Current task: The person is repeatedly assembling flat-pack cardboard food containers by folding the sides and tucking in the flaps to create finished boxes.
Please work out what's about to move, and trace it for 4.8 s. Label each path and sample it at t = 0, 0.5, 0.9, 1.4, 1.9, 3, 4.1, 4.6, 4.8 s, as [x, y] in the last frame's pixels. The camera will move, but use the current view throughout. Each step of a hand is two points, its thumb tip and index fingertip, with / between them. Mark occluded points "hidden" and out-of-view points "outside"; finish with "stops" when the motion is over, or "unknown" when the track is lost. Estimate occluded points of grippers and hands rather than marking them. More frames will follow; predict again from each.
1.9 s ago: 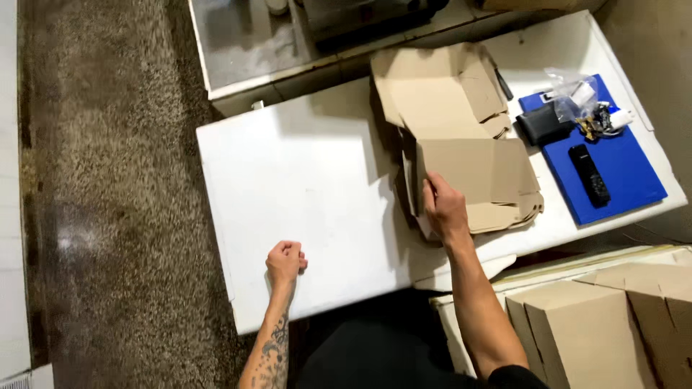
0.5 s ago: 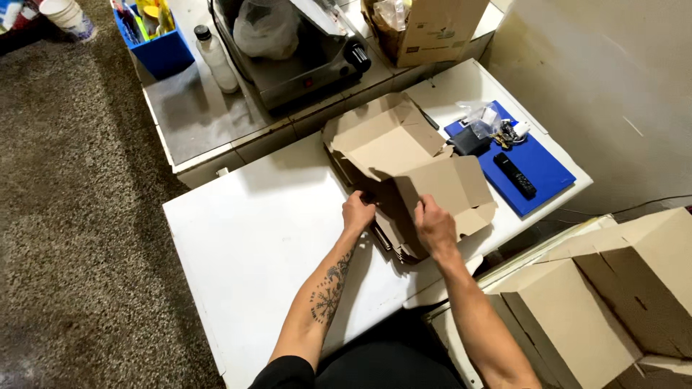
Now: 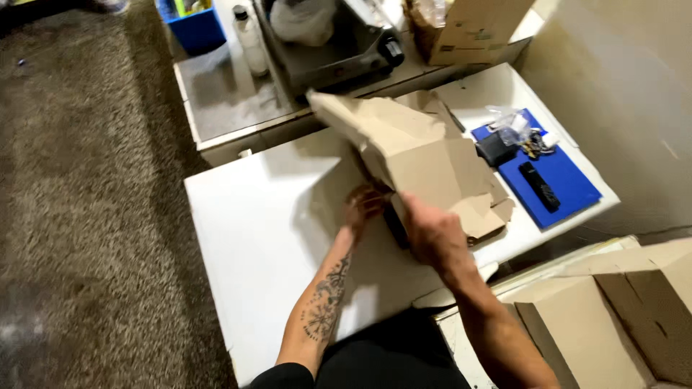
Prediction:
brown cardboard clamshell food box: [416, 151] [299, 227] [273, 250] [274, 245] [269, 245] [278, 259] stops
left hand: [367, 194]/[368, 188] [268, 276]/[273, 272] [298, 297]/[295, 299] [319, 278]/[321, 271] [324, 275]/[324, 262] [328, 220]/[313, 229] [333, 224]/[315, 230] [314, 261]/[307, 254] [258, 293]/[260, 284]
right hand: [407, 209]/[406, 207] [343, 282]/[333, 275] [332, 295]/[320, 291] [371, 267]/[364, 257] [343, 263]/[344, 263] [365, 239]/[359, 233] [354, 235]/[350, 235] [349, 246]/[349, 232] [356, 239]/[354, 233]

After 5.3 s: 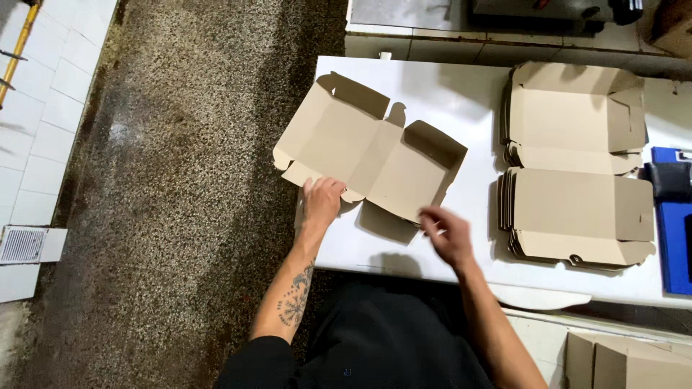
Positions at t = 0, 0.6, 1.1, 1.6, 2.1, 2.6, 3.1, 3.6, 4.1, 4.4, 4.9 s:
brown cardboard clamshell food box: [373, 157] [393, 156] [393, 144] [389, 141] [390, 138] [390, 139] [398, 142] [399, 140] [403, 138] [399, 134] [390, 144]
left hand: [343, 191]/[345, 189] [350, 214]/[360, 198] [359, 198]/[365, 195] [366, 200]/[371, 194] [362, 203]/[366, 189] [330, 206]/[336, 193] [337, 202]/[340, 198] [349, 189]/[345, 194] [366, 196]/[362, 198] [336, 191]/[339, 181] [347, 186]/[360, 176]
right hand: [425, 217]/[426, 205] [408, 209]/[406, 200] [405, 188]/[403, 187] [401, 189]/[400, 187] [406, 186]/[406, 184] [374, 197]/[372, 193] [374, 193]/[375, 193] [378, 194]/[378, 193] [381, 195]/[381, 194] [397, 194]/[401, 192] [430, 193]/[429, 183]

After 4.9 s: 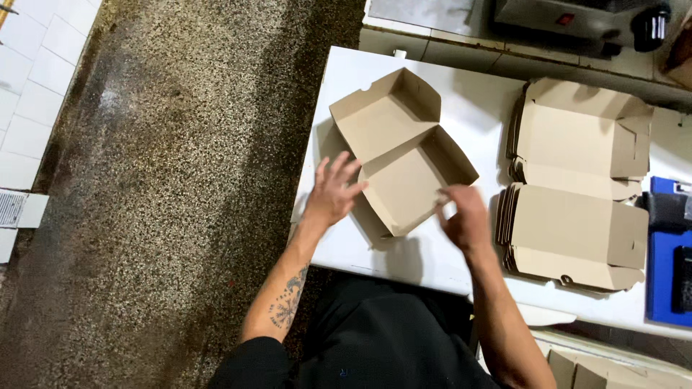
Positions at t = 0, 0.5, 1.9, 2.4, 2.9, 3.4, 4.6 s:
brown cardboard clamshell food box: [402, 149] [410, 152] [400, 151] [404, 151] [411, 152] [413, 153] [422, 178]
left hand: [353, 187]/[368, 179] [393, 196]/[396, 199] [383, 205]/[388, 200] [396, 200]/[395, 203] [398, 198]/[389, 202] [371, 160]/[342, 171] [399, 199]/[393, 180]
right hand: [437, 202]/[438, 193] [441, 232]/[442, 231] [415, 207]/[410, 203] [417, 206]/[411, 200] [431, 210]/[427, 202] [451, 218]/[467, 199] [478, 188]/[469, 196]

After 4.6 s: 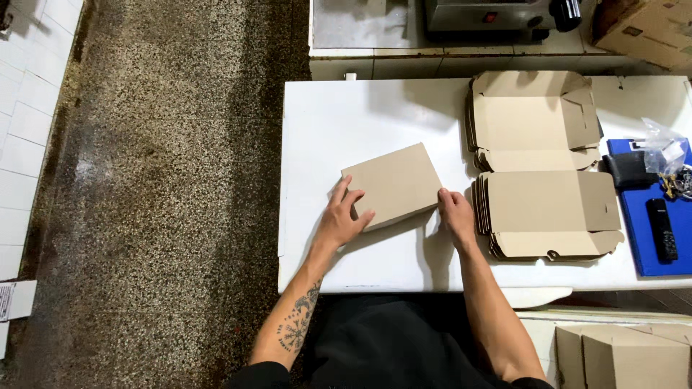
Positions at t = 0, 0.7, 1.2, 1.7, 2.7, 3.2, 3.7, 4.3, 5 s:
brown cardboard clamshell food box: [391, 187] [408, 183] [591, 278] outside outside stops
left hand: [371, 213]/[363, 195] [372, 213]/[358, 190] [523, 253]/[529, 231] [676, 373]/[665, 358] [629, 337]/[616, 325] [466, 221]/[465, 217] [367, 211]/[369, 208] [406, 205]/[407, 201] [417, 223]/[419, 220]
right hand: [445, 186]/[440, 195] [457, 213]/[462, 204] outside outside outside [525, 341]/[523, 344] [497, 218]/[510, 217] [493, 210]/[507, 203] [496, 207]/[512, 199]

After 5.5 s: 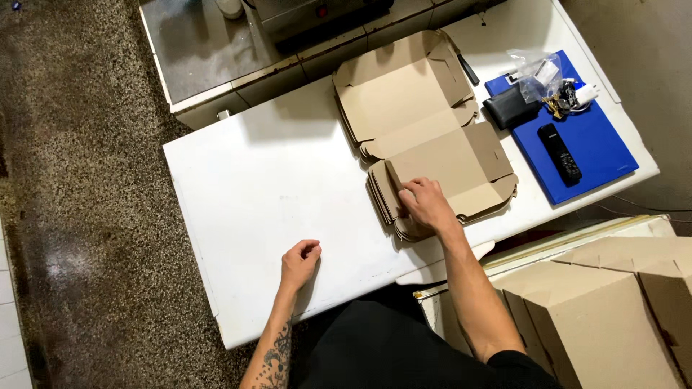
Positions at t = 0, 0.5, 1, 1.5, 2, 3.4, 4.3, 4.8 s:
brown cardboard clamshell food box: [426, 134] [421, 128] [258, 185] [233, 222] [239, 220] [235, 221] [249, 229] [247, 227]
left hand: [318, 250]/[318, 245] [323, 253]/[321, 245] [310, 257]/[308, 250] [279, 282]/[270, 264] [275, 248]/[275, 243] [283, 257]/[284, 249] [300, 229]/[293, 215] [296, 228]/[290, 215]
right hand: [398, 194]/[401, 188] [392, 188]/[394, 194] [312, 243]/[299, 236] [303, 256]/[287, 253] [336, 241]/[327, 234] [301, 248]/[299, 247] [326, 225]/[324, 216] [326, 234]/[323, 227]

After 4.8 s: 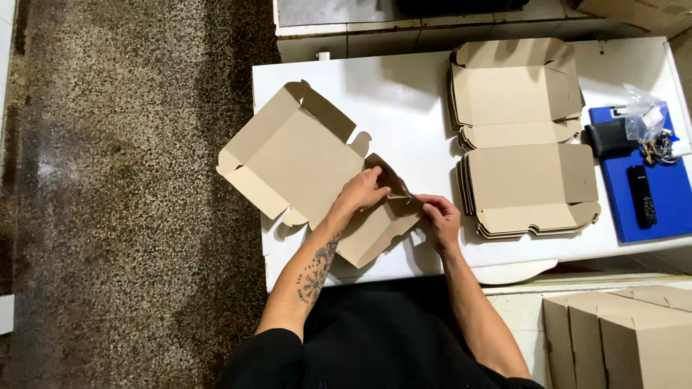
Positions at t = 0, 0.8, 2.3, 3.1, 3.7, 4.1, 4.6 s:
brown cardboard clamshell food box: [327, 176] [324, 175] [320, 153] [326, 165] stops
left hand: [389, 190]/[379, 176] [392, 197]/[387, 181] [367, 183]/[363, 177] [345, 234]/[346, 201] [369, 203]/[375, 196] [370, 207]/[381, 197] [350, 214]/[358, 199]
right hand: [422, 204]/[420, 197] [415, 192]/[411, 187] [377, 261]/[362, 244] [421, 204]/[422, 172] [407, 199]/[409, 198] [391, 203]/[392, 200] [394, 210]/[402, 200]

